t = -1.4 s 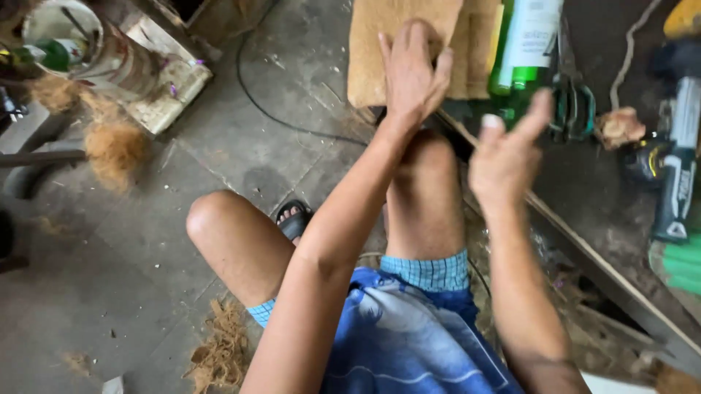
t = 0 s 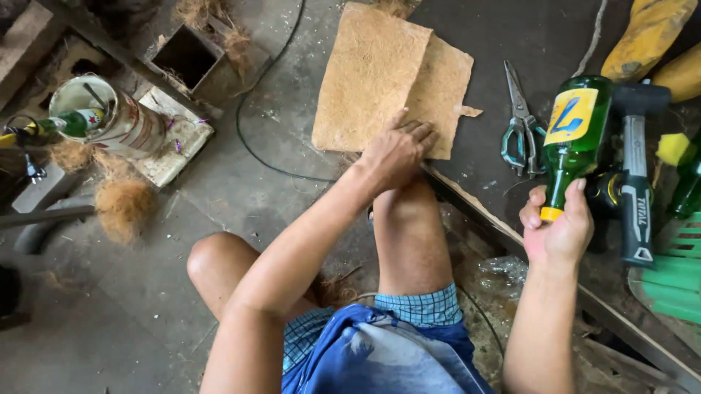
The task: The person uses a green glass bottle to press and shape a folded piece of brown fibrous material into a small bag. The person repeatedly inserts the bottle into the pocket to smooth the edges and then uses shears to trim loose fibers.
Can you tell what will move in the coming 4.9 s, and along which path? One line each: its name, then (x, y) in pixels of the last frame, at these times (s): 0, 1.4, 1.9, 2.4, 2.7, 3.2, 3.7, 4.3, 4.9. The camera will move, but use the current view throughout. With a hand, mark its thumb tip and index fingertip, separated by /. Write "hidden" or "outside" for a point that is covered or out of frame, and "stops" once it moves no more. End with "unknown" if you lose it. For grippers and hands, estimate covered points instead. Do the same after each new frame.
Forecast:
brown fibrous pouch: (392, 83) (402, 84) (393, 80) (442, 8) (382, 27) (381, 59) (381, 79) (421, 138) (408, 120)
green glass bottle with yellow and white labels: (572, 137) (556, 112) (564, 62) (624, 14) (547, 80) (566, 68) (557, 66) (534, 98) (534, 98)
left hand: (418, 153)/(439, 131) (391, 120)/(391, 88) (380, 144)/(352, 106) unknown
right hand: (581, 179)/(556, 181) (441, 131)/(466, 130) (473, 96)/(503, 88) (560, 7)/(642, 1) (523, 137)/(567, 115) (563, 104)/(598, 94) (542, 91)/(561, 57) (411, 202)/(406, 179) (400, 174)/(382, 133)

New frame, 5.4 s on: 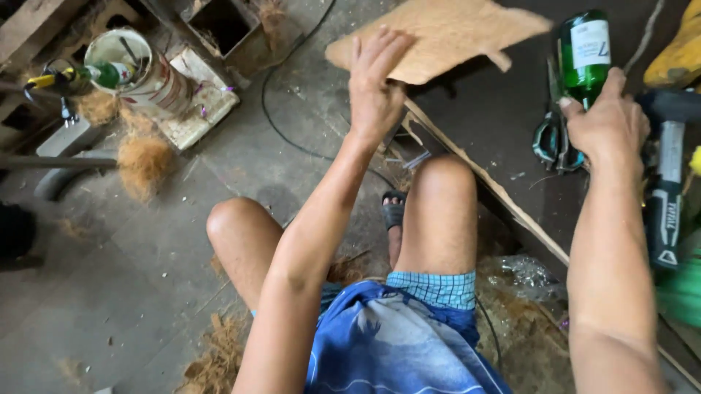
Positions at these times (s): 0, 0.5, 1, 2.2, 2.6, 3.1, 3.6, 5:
brown fibrous pouch: (444, 35) (452, 49) (458, 68) (454, 65) (462, 62) (456, 56) (436, 61) (377, 103)
green glass bottle with yellow and white labels: (585, 63) (512, 100) hidden hidden hidden hidden (488, 157) (644, 49)
left hand: (388, 86)/(411, 37) (426, 91)/(434, 57) (441, 113)/(459, 79) (385, 27)/(366, 24) (381, 10)/(375, 28) (379, 13)/(374, 27) (340, 32)/(339, 27) (272, 93)/(297, 72)
right hand: (571, 97)/(622, 68) (515, 139)/(540, 103) (466, 132)/(472, 118) (487, 128)/(490, 135) (462, 132)/(479, 126) (509, 115)/(501, 105) (508, 175)/(506, 160) outside

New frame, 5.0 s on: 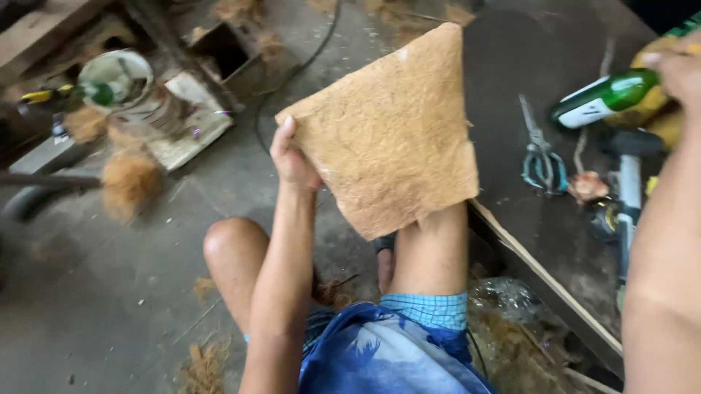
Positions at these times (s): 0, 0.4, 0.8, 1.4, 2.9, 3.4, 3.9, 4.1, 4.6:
brown fibrous pouch: (389, 134) (390, 131) (398, 129) (431, 107) (309, 59) (276, 25) (268, 21) (286, 28) (282, 53)
green glass bottle with yellow and white labels: (608, 96) (598, 100) (571, 111) stops
left hand: (292, 121)/(315, 102) (300, 99)/(324, 91) (306, 97)/(328, 91) (346, 136)/(349, 119) (290, 142)/(273, 110) (256, 118)/(246, 89) (233, 110)/(239, 81) (250, 108)/(245, 88) (239, 106)/(226, 80)
right hand: (645, 54)/(665, 73) (639, 46)/(641, 76) (522, 99)/(528, 81) (511, 88)/(509, 78) unknown

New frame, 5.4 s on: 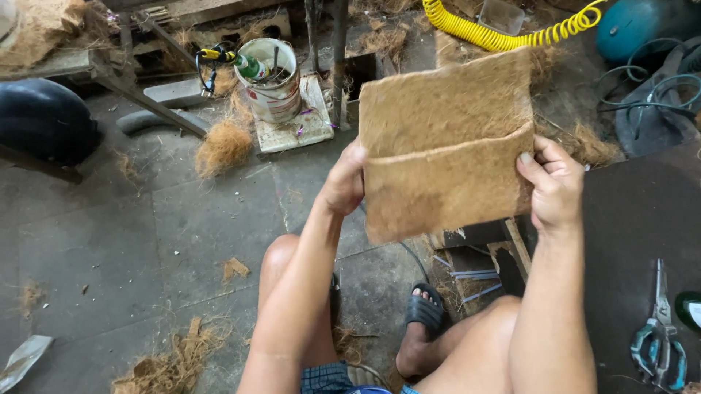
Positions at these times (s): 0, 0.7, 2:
brown fibrous pouch: (447, 147) (424, 171) (568, 192)
left hand: (373, 156)/(390, 137) (357, 142)/(392, 133) (499, 215)/(487, 193)
right hand: (518, 157)/(521, 136) (493, 158)/(495, 133) (635, 232)/(649, 194)

